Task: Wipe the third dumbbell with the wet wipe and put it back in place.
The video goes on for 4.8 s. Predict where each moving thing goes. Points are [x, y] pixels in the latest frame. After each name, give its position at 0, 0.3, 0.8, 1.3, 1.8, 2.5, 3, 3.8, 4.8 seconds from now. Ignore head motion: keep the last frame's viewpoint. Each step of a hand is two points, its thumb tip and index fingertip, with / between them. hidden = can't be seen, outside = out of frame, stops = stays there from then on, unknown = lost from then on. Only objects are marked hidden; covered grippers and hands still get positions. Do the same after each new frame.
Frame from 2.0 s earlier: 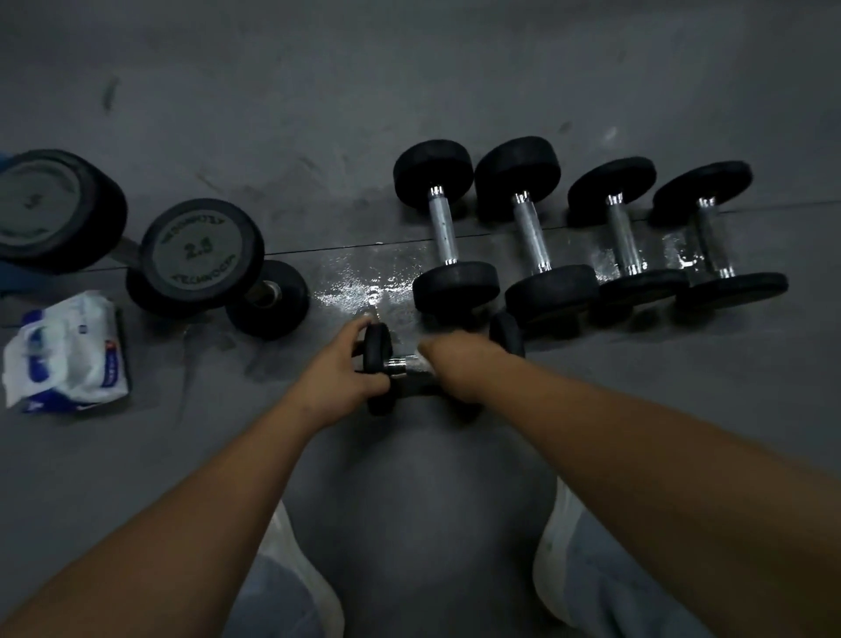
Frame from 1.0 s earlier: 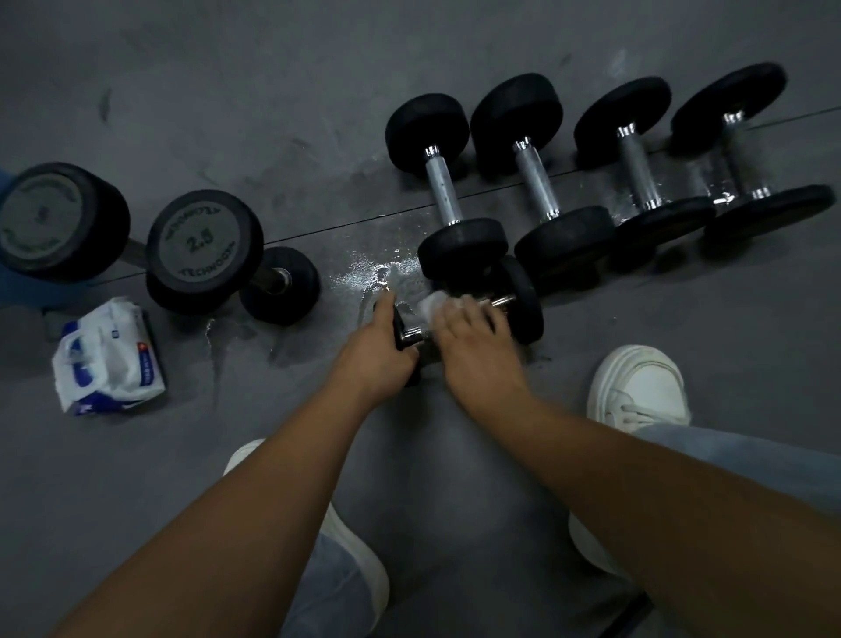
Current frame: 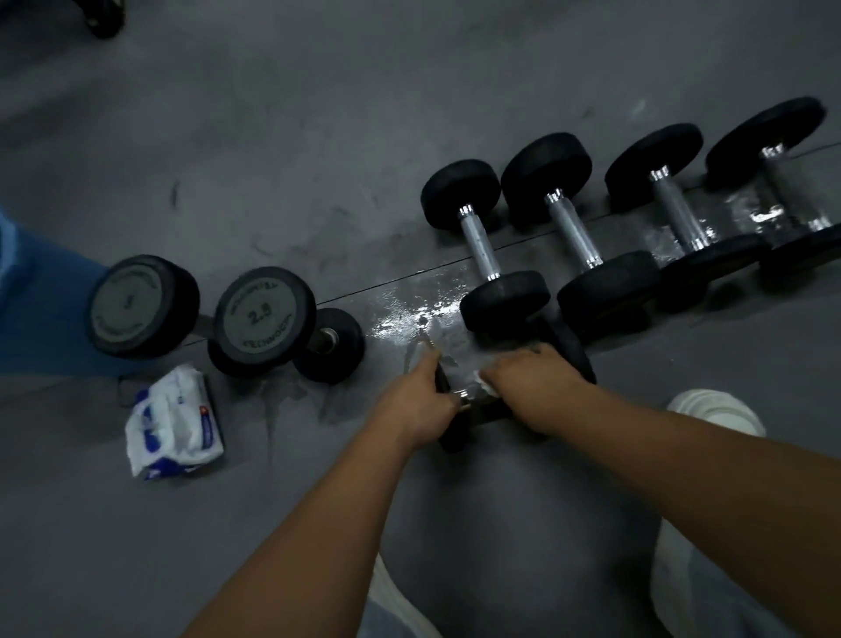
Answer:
small black dumbbell with chrome handle: [510, 381] [508, 368] [506, 364] [504, 373] [507, 377] [510, 390] [509, 388] [509, 387] [522, 422]
white wet wipe: [484, 383] [469, 361] [475, 363] [448, 371] [481, 372] [481, 381] [477, 391] [481, 375] [489, 408]
left hand: [458, 394]/[444, 347] [464, 407]/[433, 342] [458, 419]/[429, 333] [461, 410]/[423, 343] [464, 437]/[422, 348] [459, 410]/[424, 354] [464, 441]/[427, 352] [463, 440]/[428, 351] [473, 473]/[443, 370]
right hand: [494, 386]/[489, 384] [509, 401]/[495, 373] [500, 383]/[491, 364] [478, 418]/[464, 393] [509, 389]/[504, 378] [504, 418]/[496, 389] [488, 385]/[485, 372] [476, 411]/[472, 407] [511, 423]/[500, 417]

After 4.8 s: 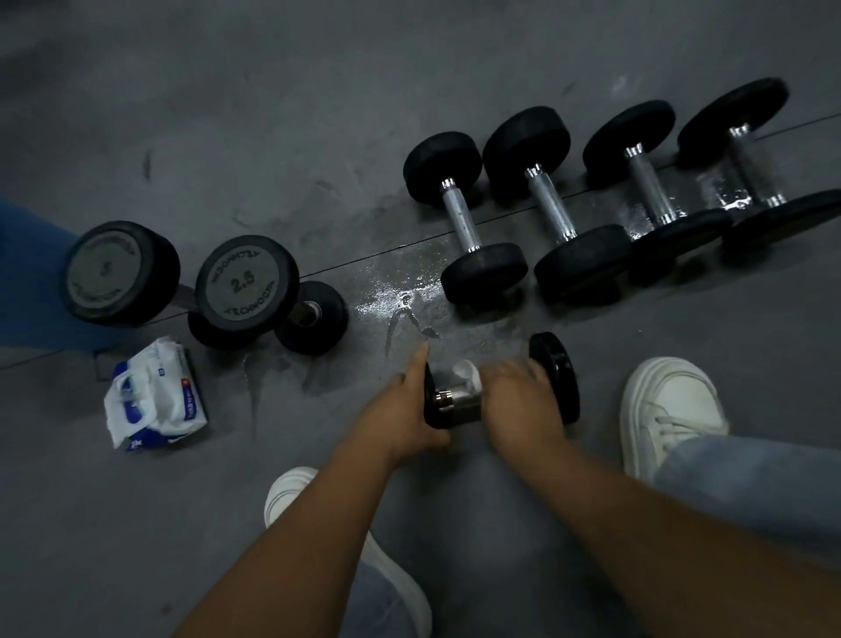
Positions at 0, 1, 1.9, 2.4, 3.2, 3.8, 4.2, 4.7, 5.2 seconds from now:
small black dumbbell with chrome handle: [497, 389] [499, 357] [500, 357] [488, 354] [484, 350] [483, 351] [484, 350] [493, 377] [488, 375]
white wet wipe: [467, 378] [466, 349] [456, 355] [444, 354] [473, 337] [459, 367] [457, 371] [466, 379] [450, 395]
left hand: [451, 437]/[423, 341] [445, 368]/[426, 319] [448, 390]/[420, 319] [453, 416]/[422, 330] [440, 407]/[420, 324] [441, 407]/[423, 324] [446, 407]/[422, 323] [457, 415]/[421, 334] [444, 413]/[417, 344]
right hand: [487, 391]/[477, 386] [466, 354]/[481, 355] [471, 369]/[456, 346] [466, 412]/[457, 375] [476, 353]/[467, 336] [468, 366]/[463, 362] [472, 376]/[472, 356] [477, 376]/[475, 367] [472, 407]/[467, 380]

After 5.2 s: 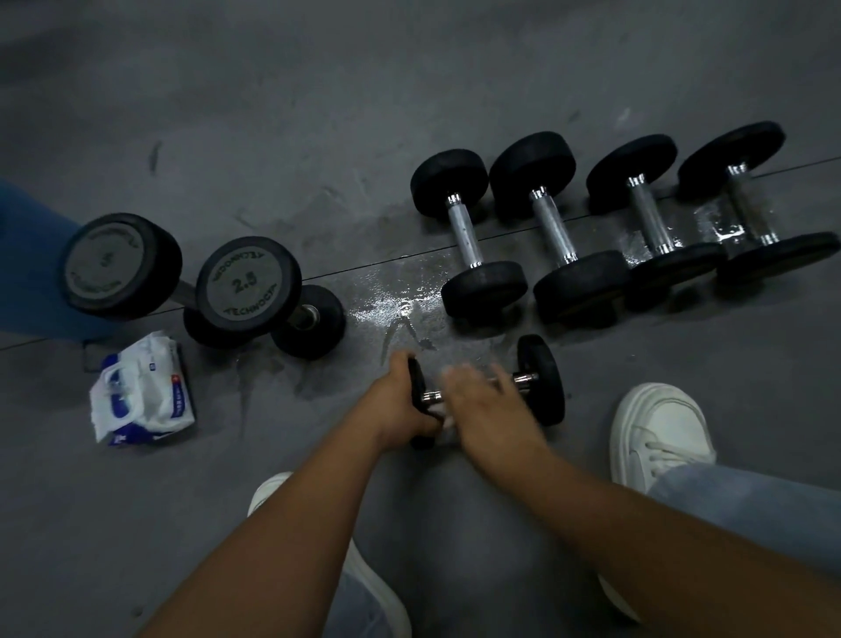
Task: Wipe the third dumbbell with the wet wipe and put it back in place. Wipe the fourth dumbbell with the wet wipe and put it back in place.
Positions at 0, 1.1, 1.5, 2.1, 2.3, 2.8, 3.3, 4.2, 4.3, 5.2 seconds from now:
small black dumbbell with chrome handle: [484, 389] [485, 384] [484, 373] [483, 368] [484, 364] [419, 367] [422, 391] [349, 222] [351, 220] [353, 252]
white wet wipe: [444, 408] [457, 380] [451, 422] [464, 368] [458, 360] [512, 323] hidden hidden hidden hidden
left hand: [437, 425]/[414, 354] [438, 411]/[405, 352] [450, 388]/[402, 337] [439, 404]/[402, 334] [435, 399]/[399, 327] [412, 385]/[414, 293] [467, 443]/[441, 334] [401, 232]/[360, 129] [401, 227]/[360, 131] [493, 322]/[477, 259]
right hand: [466, 421]/[462, 393] [477, 384]/[475, 377] [467, 426]/[466, 385] [486, 383]/[487, 366] [472, 371]/[465, 334] [539, 346]/[526, 274] [560, 413]/[522, 344] [473, 165]/[423, 80] [462, 154]/[417, 72] [512, 223]/[477, 156]

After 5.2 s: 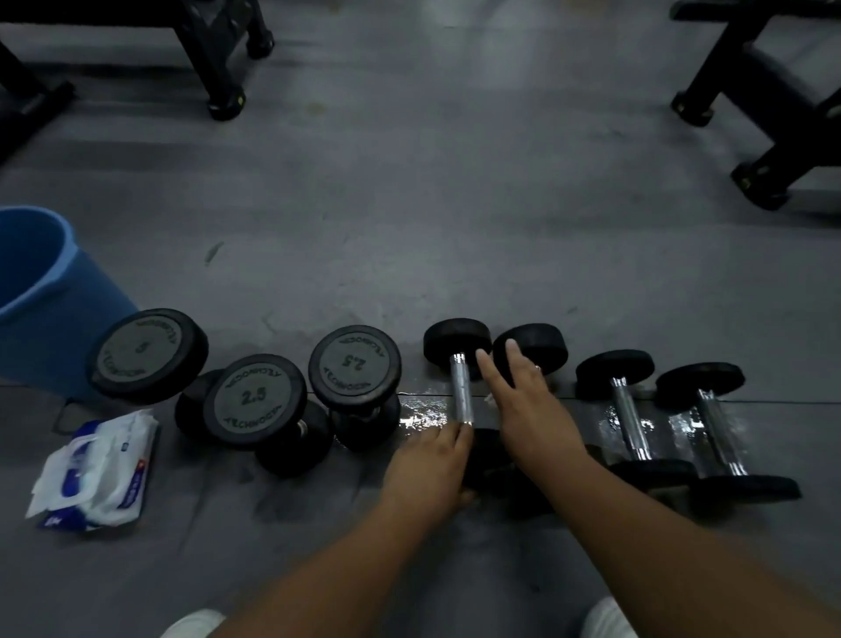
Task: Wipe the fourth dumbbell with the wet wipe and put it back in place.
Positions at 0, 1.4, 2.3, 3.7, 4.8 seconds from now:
small black dumbbell with chrome handle: [464, 400] [436, 610] [437, 578] [434, 584] [436, 585]
white wet wipe: hidden [396, 624] hidden [387, 622] [366, 600]
left hand: [471, 491]/[468, 423] outside/[348, 557] outside/[351, 534] outside/[354, 538] outside/[354, 542]
right hand: [504, 402]/[484, 342] [413, 619]/[403, 596] [379, 613]/[365, 562] [366, 618]/[373, 611] [370, 629]/[359, 612]

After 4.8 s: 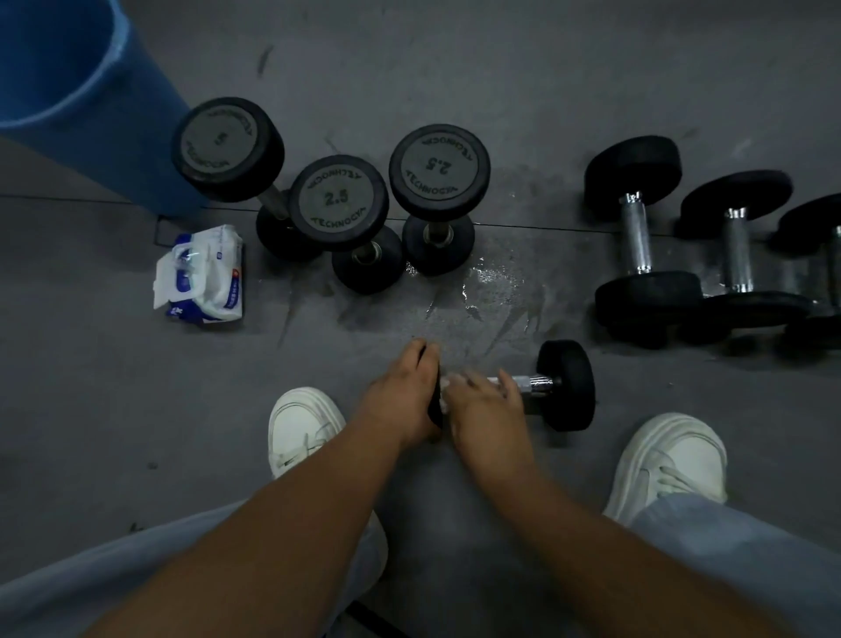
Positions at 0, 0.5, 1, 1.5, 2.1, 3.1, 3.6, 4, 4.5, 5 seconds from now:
white wet wipe: [447, 387] [457, 405] [461, 380] [458, 386] [452, 379] [452, 383] [453, 398] [471, 419] [446, 367] [447, 365]
right hand: [451, 405]/[439, 396] [439, 413]/[434, 395] [455, 435]/[447, 398] [465, 447]/[451, 404] [469, 383]/[459, 353] [452, 427]/[443, 397] [445, 388]/[437, 386] [451, 421]/[452, 419] [459, 416]/[450, 372] [447, 411]/[444, 358]

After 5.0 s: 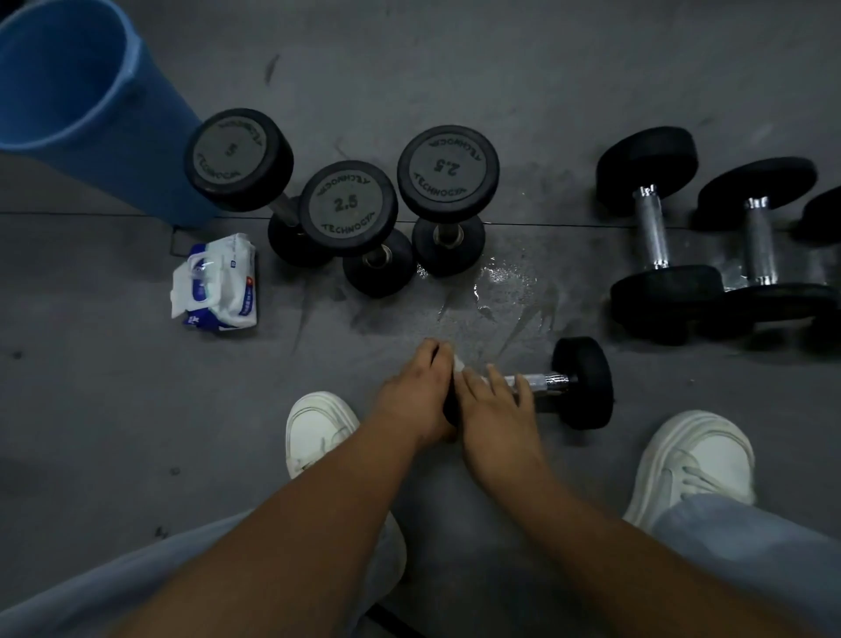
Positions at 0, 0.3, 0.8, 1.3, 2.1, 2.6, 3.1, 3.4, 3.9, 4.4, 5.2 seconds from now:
white wet wipe: [461, 367] [461, 365] [465, 406] [466, 387] [459, 390] [475, 381] [470, 408] [467, 406] [460, 407] [466, 410] [477, 414]
right hand: [462, 413]/[458, 360] [464, 396]/[456, 381] [454, 411]/[447, 397] [456, 380]/[456, 383] [459, 390]/[455, 356] [469, 416]/[455, 384] [455, 404]/[450, 392] [451, 403]/[437, 390] [473, 434]/[465, 384] [460, 404]/[459, 361] [459, 410]/[442, 398]

